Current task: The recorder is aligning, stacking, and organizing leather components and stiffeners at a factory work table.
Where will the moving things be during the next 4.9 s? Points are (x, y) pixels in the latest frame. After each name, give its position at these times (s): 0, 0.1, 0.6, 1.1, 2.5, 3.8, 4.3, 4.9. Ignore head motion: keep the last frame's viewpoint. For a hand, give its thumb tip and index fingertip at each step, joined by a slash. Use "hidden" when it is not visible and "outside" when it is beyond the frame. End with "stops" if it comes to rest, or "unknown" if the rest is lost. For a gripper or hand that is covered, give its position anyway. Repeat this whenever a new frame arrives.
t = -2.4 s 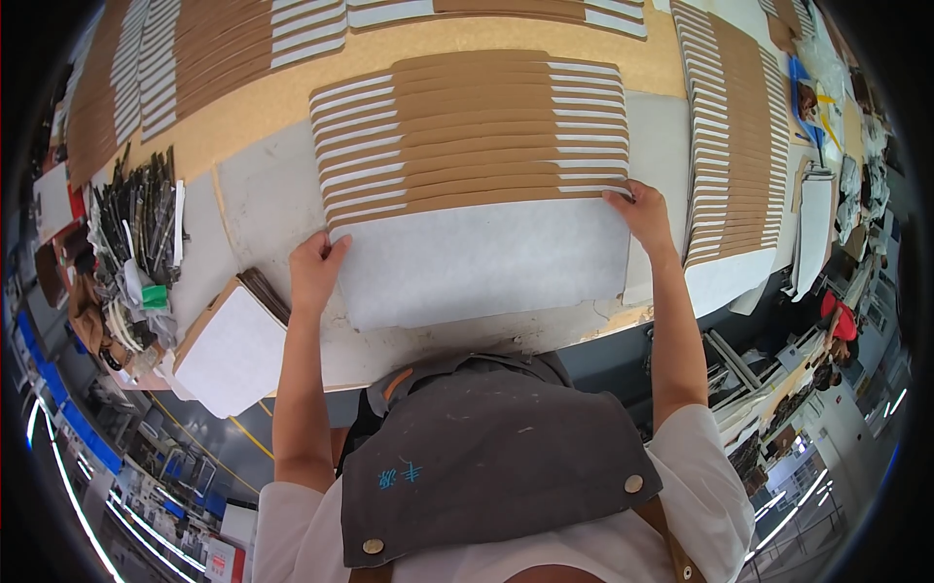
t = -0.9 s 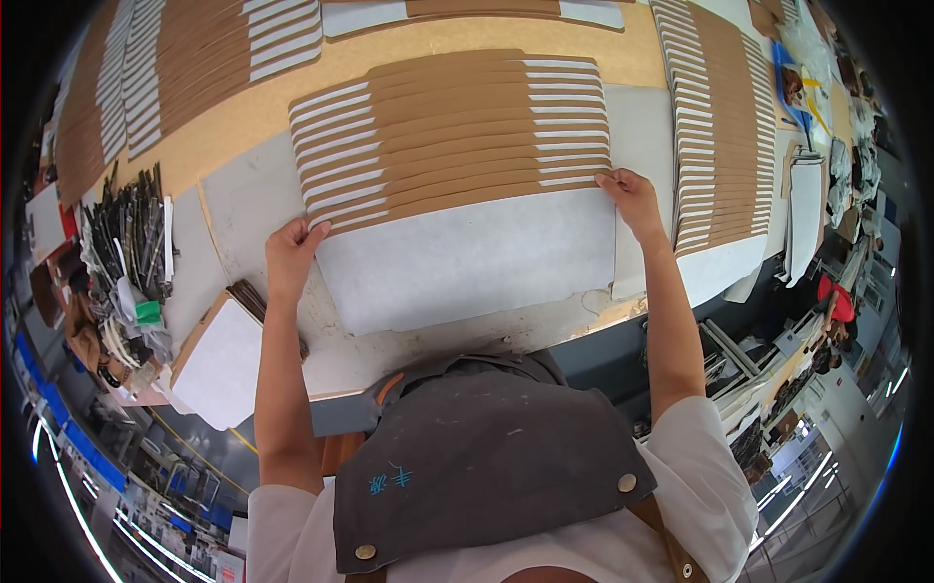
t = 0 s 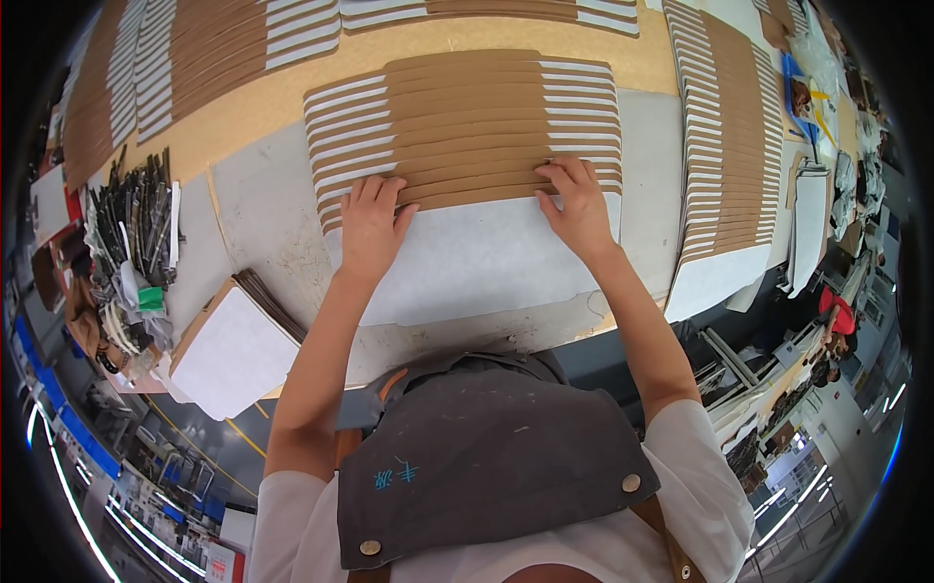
bunch of brown leather panels with white backing: (474, 254) (476, 254) (476, 251) (478, 253) (481, 258) (444, 259) stops
bunch of brown leather panels with white backing: (232, 347) (232, 347) (232, 347) (232, 347) (232, 347) (201, 392) (210, 379) (209, 390)
left hand: (411, 206)/(404, 191) (413, 205)/(408, 195) (348, 223)/(335, 224) (344, 231)/(334, 236) (347, 238)/(329, 262) (255, 297)/(245, 291) (203, 359)/(196, 353) (205, 338)/(198, 334)
right hand: (547, 192)/(546, 171) (542, 191)/(541, 171) (600, 186)/(606, 182) (599, 193)/(608, 192) (604, 200)/(609, 208) (268, 294)/(253, 279) (281, 283)/(298, 275) (262, 283)/(263, 271)

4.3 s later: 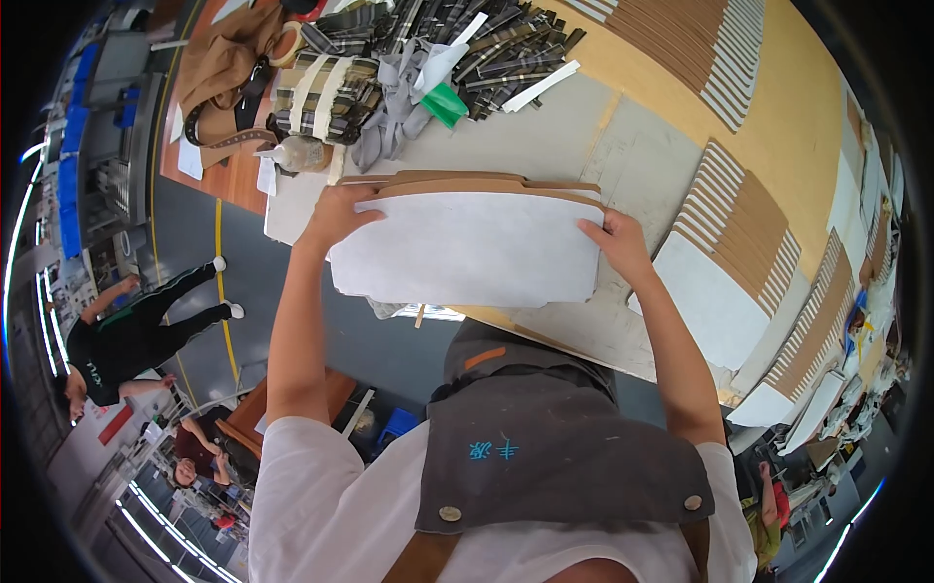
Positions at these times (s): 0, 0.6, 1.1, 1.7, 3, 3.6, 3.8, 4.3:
bunch of brown leather panels with white backing: (467, 245) (453, 256) (450, 254) (451, 257) (448, 261) (445, 261) (446, 262) (453, 261)
left hand: (379, 215)/(371, 201) (407, 196)/(401, 185) (407, 202)/(410, 197) (353, 218)/(345, 217) (400, 203)/(404, 194) (400, 203)/(399, 197) (396, 209)/(398, 195) (347, 235)/(349, 236)
right hand: (580, 221)/(586, 226) (568, 208)/(573, 199) (533, 208)/(532, 195) (560, 213)/(573, 211) (531, 197)/(524, 180) (531, 196)/(522, 181) (529, 194)/(528, 188) (590, 226)/(601, 237)

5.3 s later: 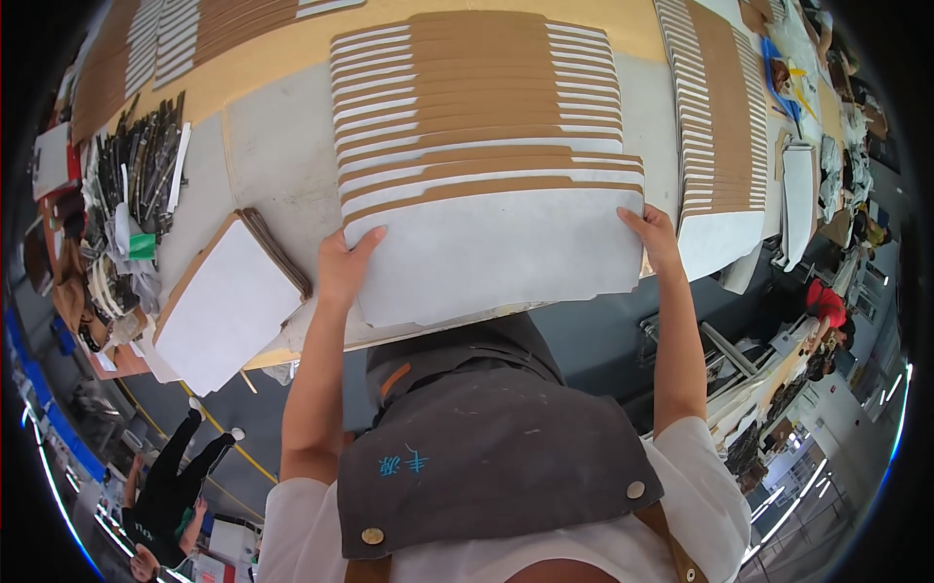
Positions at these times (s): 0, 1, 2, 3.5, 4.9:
left hand: (381, 231)/(377, 226) (375, 225)/(364, 214) (354, 227)/(344, 250) (427, 174)/(422, 170) (381, 208)/(368, 197)
right hand: (619, 210)/(616, 212) (603, 199)/(600, 202) (601, 202)/(605, 207) (546, 169)/(547, 152) (601, 204)/(605, 188)

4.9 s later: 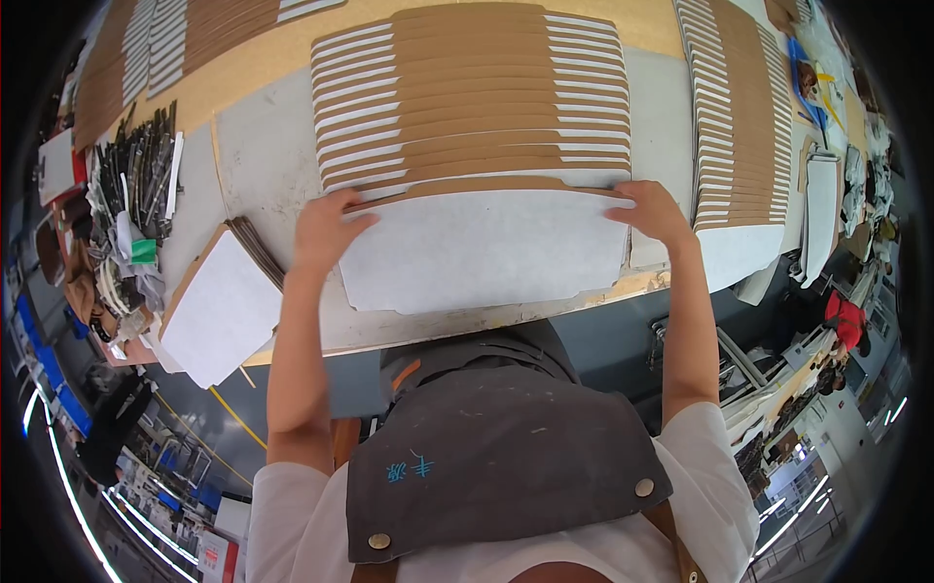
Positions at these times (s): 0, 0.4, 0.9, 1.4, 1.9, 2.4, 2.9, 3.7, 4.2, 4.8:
left hand: (371, 213)/(358, 201) (355, 228)/(350, 236) (354, 222)/(341, 240) (359, 224)/(341, 232) (248, 267)/(238, 255) (236, 275)/(220, 259) (421, 195)/(424, 169) (358, 186)/(344, 184) (362, 182)/(346, 174) (417, 158)/(411, 154)
right hand: (606, 211)/(612, 194) (618, 194)/(616, 198) (616, 194)/(621, 204) (621, 191)/(633, 176) (621, 193)/(623, 159) (601, 177)/(597, 143) (574, 159)/(571, 148) (613, 168)/(620, 177) (614, 166)/(623, 162) (581, 151)/(573, 134)

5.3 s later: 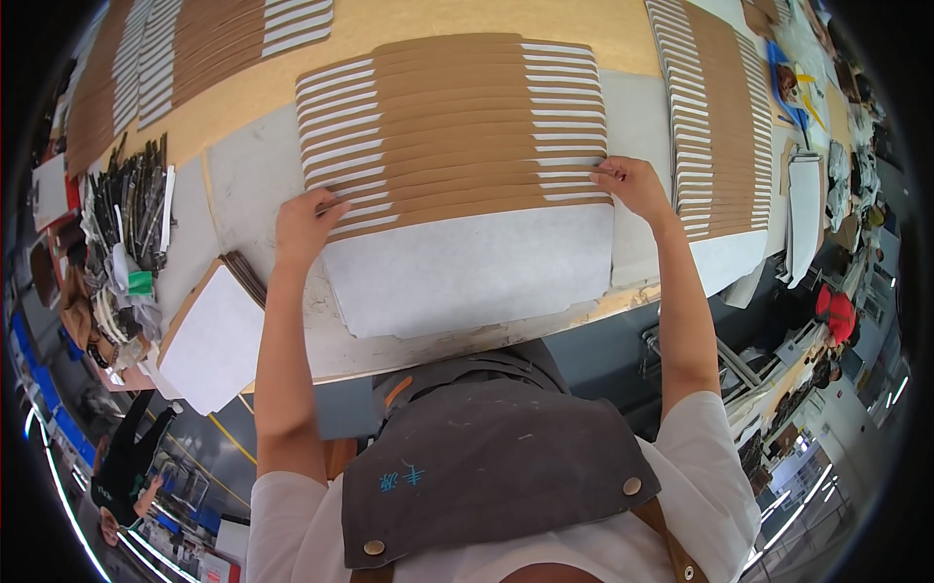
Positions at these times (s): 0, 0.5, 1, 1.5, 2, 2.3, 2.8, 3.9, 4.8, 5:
bunch of brown leather panels with white backing: (467, 259) (469, 260) (432, 267) stops
bunch of brown leather panels with white backing: (210, 335) (210, 335) (210, 335) (220, 342) (208, 356) (208, 358) (204, 370) (205, 366) (225, 360) (220, 363)
left hand: (348, 204)/(335, 202) (346, 204)/(333, 205) (323, 228)/(310, 208) (226, 294)/(207, 281) (217, 295)/(213, 294) (210, 312)/(203, 303) (186, 357)/(177, 353) (188, 344)/(182, 344) (192, 344)/(192, 344) (187, 331)/(182, 323)
right hand: (593, 177)/(599, 174) (591, 171)/(599, 171) (506, 198)/(507, 158) (361, 230)/(344, 195) (240, 283)/(224, 271) (249, 277)/(227, 266) (240, 298)/(239, 293) (227, 286)/(216, 288) (245, 283)/(253, 273) (242, 279)/(248, 268)

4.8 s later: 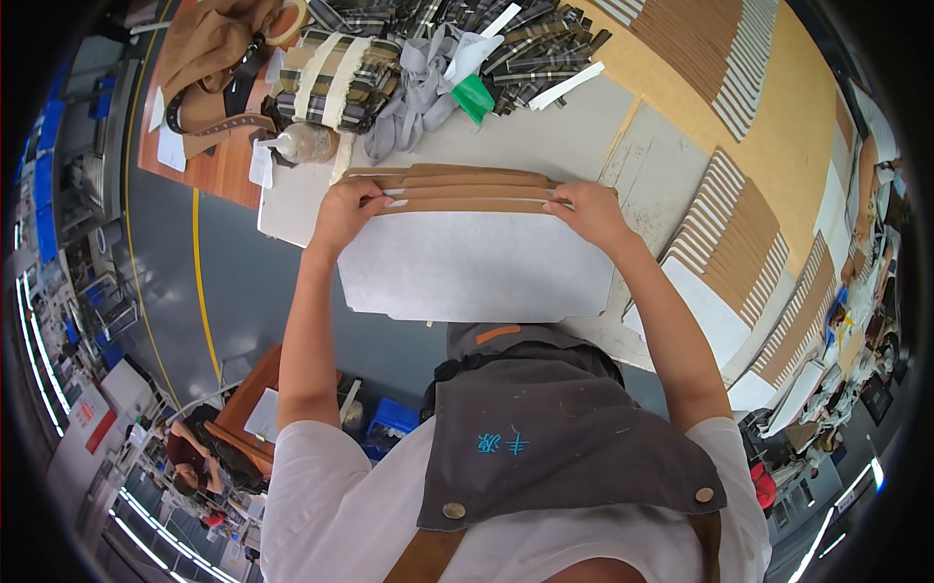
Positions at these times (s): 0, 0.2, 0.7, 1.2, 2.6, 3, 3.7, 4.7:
bunch of brown leather panels with white backing: (476, 257) (478, 257) (479, 260) (473, 271) (470, 265) (498, 267) (674, 336) (667, 337)
left hand: (388, 199)/(380, 198) (407, 184)/(406, 171) (410, 201)/(407, 192) (387, 198)/(382, 201) (347, 207)/(337, 208) (350, 242)/(348, 242) (620, 285)/(608, 283) (605, 284)/(595, 283)
right hand: (548, 206)/(557, 205) (550, 201)/(557, 196) (550, 197)/(552, 189) (558, 201)/(564, 205) (589, 202)/(598, 198) (597, 269)/(598, 269) (711, 356)/(707, 354) (703, 351)/(698, 347)

